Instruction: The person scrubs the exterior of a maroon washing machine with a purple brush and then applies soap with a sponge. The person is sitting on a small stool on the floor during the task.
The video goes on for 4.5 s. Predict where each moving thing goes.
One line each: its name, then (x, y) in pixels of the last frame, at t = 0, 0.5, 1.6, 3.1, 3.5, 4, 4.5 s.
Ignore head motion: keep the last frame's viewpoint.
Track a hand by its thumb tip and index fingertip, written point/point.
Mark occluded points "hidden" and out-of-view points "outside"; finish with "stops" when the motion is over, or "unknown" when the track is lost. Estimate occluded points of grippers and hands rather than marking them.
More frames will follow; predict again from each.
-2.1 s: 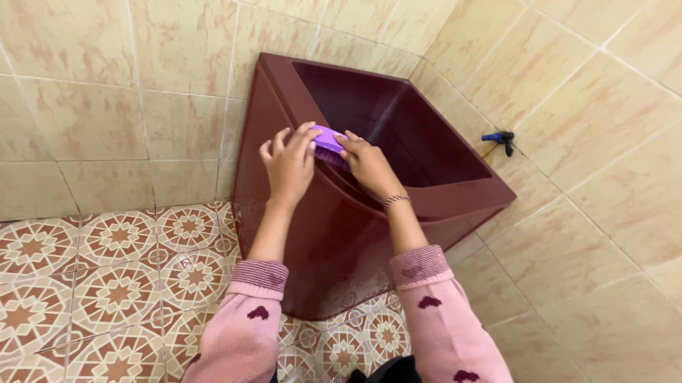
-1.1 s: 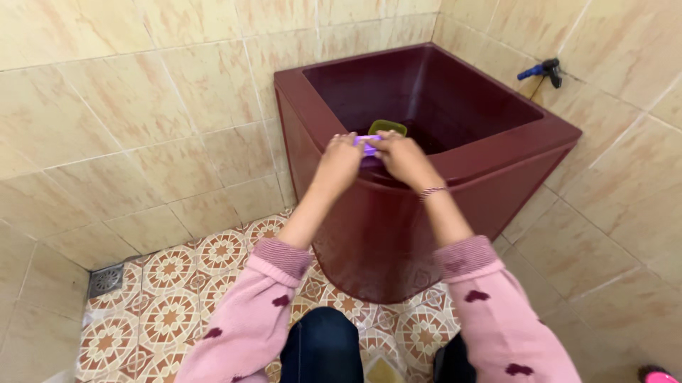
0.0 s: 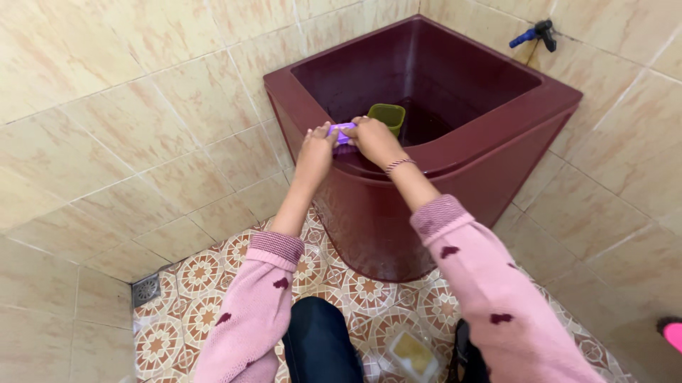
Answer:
purple scrub brush: (342, 135) (381, 148) (431, 140) (481, 131) (519, 108) (510, 118) (452, 140)
left hand: (335, 142)/(335, 128) (373, 154)/(372, 141) (419, 147)/(419, 134) (467, 142)/(467, 125) (506, 113)/(507, 103) (496, 122)/(499, 110) (443, 146)/(442, 131)
right hand: (349, 141)/(348, 134) (390, 159)/(384, 145) (441, 152)/(438, 136) (487, 141)/(488, 126) (523, 116)/(527, 100) (516, 125)/(519, 109) (457, 149)/(459, 131)

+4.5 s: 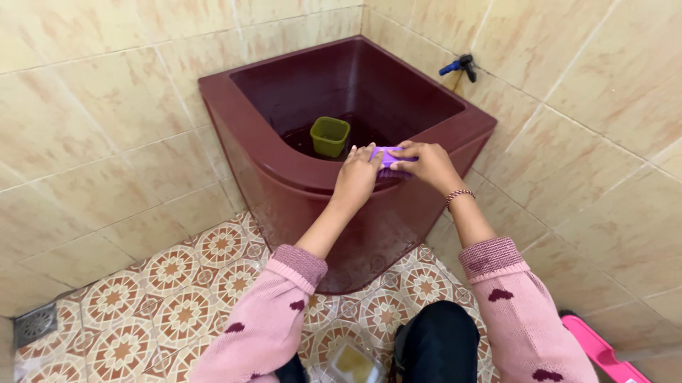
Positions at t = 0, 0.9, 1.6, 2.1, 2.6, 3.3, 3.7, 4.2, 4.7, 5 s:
purple scrub brush: (388, 159) (276, 151) (264, 150) (316, 157) (340, 162) (367, 157) (340, 173) (348, 172) (284, 153) (253, 136)
left hand: (380, 164)/(379, 150) (262, 158)/(266, 143) (247, 156)/(256, 143) (310, 165)/(311, 152) (326, 165)/(326, 152) (356, 165)/(354, 145) (332, 182)/(330, 162) (340, 182)/(341, 162) (277, 164)/(278, 146) (245, 143)/(245, 127)
right hand: (393, 167)/(394, 150) (282, 161)/(279, 146) (269, 158)/(267, 144) (325, 168)/(321, 151) (342, 175)/(338, 149) (371, 171)/(369, 145) (348, 184)/(343, 161) (355, 184)/(353, 164) (293, 166)/(292, 151) (260, 146)/(261, 138)

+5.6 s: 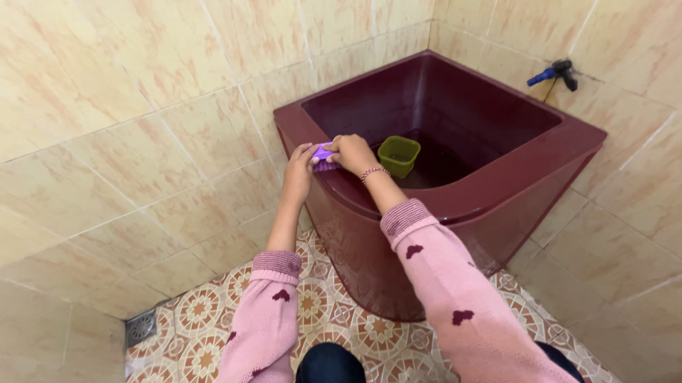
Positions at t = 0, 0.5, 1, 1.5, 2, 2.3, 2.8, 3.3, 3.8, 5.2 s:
purple scrub brush: (324, 155) (359, 173) (477, 174) (533, 176) (472, 208) (479, 211) (441, 225) (399, 224) (414, 221) (384, 212)
left hand: (315, 158)/(315, 146) (349, 181)/(352, 166) (461, 189)/(465, 169) (519, 189)/(530, 169) (461, 232)/(469, 222) (467, 241)/(473, 225) (438, 235)/(430, 218) (394, 227)/(380, 212) (417, 232)/(398, 209) (386, 229)/(369, 207)
right hand: (330, 158)/(325, 149) (367, 184)/(363, 169) (483, 188)/(481, 168) (529, 196)/(538, 163) (480, 224)/(475, 195) (489, 226)/(481, 196) (456, 241)/(441, 212) (403, 238)/(396, 216) (423, 238)/(423, 205) (395, 231)/(393, 206)

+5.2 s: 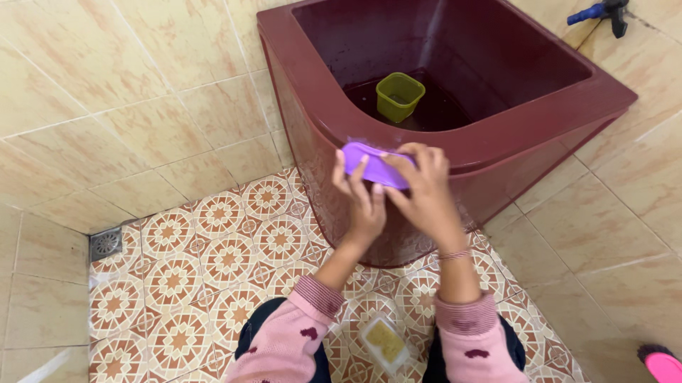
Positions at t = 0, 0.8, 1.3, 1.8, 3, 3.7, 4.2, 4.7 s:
purple scrub brush: (377, 165) (381, 167) (417, 179) (409, 184) (442, 169) (449, 148) (469, 141) (485, 134)
left hand: (377, 184)/(359, 156) (381, 187)/(365, 160) (420, 207)/(403, 173) (405, 202)/(395, 183) (420, 183)/(426, 167) (419, 171)/(414, 140) (435, 183)/(432, 147) (449, 192)/(442, 153)
right hand: (387, 188)/(389, 159) (394, 178)/(392, 170) (446, 194)/(433, 183) (434, 197)/(428, 188) (465, 171)/(463, 162) (458, 165)/(465, 139) (487, 155)/(495, 133) (500, 149)/(511, 128)

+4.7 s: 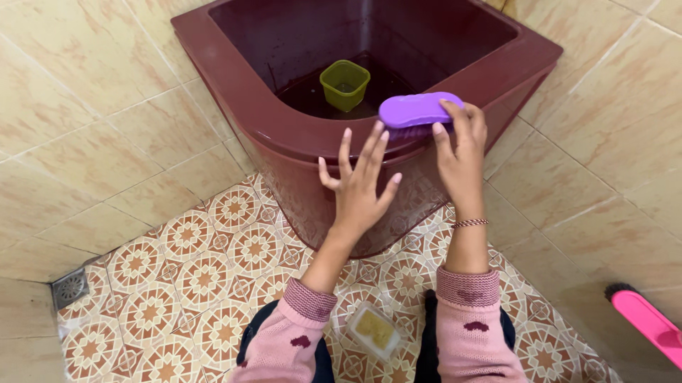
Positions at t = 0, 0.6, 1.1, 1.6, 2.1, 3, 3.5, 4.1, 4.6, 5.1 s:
purple scrub brush: (420, 111) (413, 120) (404, 124) (328, 129) (304, 124) (350, 138) (376, 159) (384, 156) (386, 152) (418, 144)
left hand: (397, 174)/(382, 135) (400, 176)/(392, 138) (390, 182)/(381, 143) (317, 153)/(297, 121) (284, 143)/(269, 113) (337, 169)/(325, 143) (369, 177)/(351, 160) (371, 179)/(364, 158) (368, 179)/(363, 156) (396, 185)/(406, 162)
right hand: (436, 124)/(443, 101) (439, 127)/(435, 107) (422, 136)/(427, 111) (354, 158)/(352, 128) (322, 166)/(326, 131) (377, 149)/(377, 131) (394, 161)/(410, 137) (399, 156)/(424, 128) (405, 150)/(420, 126) (433, 147)/(469, 121)

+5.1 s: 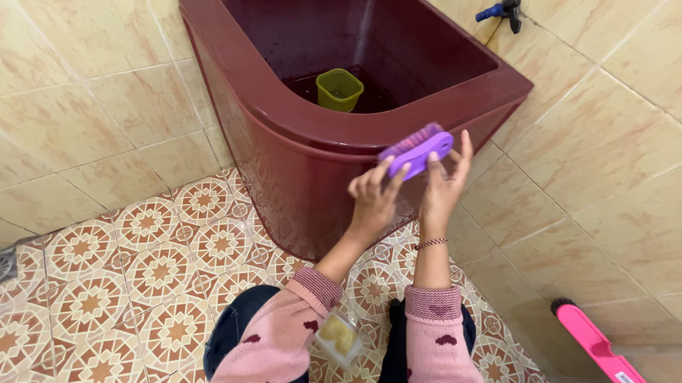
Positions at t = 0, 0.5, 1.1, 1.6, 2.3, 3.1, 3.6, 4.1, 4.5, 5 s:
purple scrub brush: (418, 152) (444, 148) (437, 150) (433, 148) (463, 138) (439, 148) (422, 157) (361, 167) (275, 154) (236, 121)
left hand: (391, 189)/(406, 167) (410, 198)/(425, 171) (399, 199)/(416, 175) (407, 201)/(421, 174) (418, 208)/(433, 180) (420, 208)/(430, 173) (404, 186)/(410, 163) (340, 173)/(338, 159) (249, 152)/(246, 143) (219, 113)/(208, 93)
right hand: (432, 156)/(465, 136) (444, 152)/(467, 134) (434, 156)/(466, 133) (434, 152)/(464, 131) (467, 142)/(488, 129) (441, 155)/(464, 135) (426, 160)/(454, 141) (365, 166)/(397, 157) (291, 173)/(307, 157) (252, 137)/(252, 112)

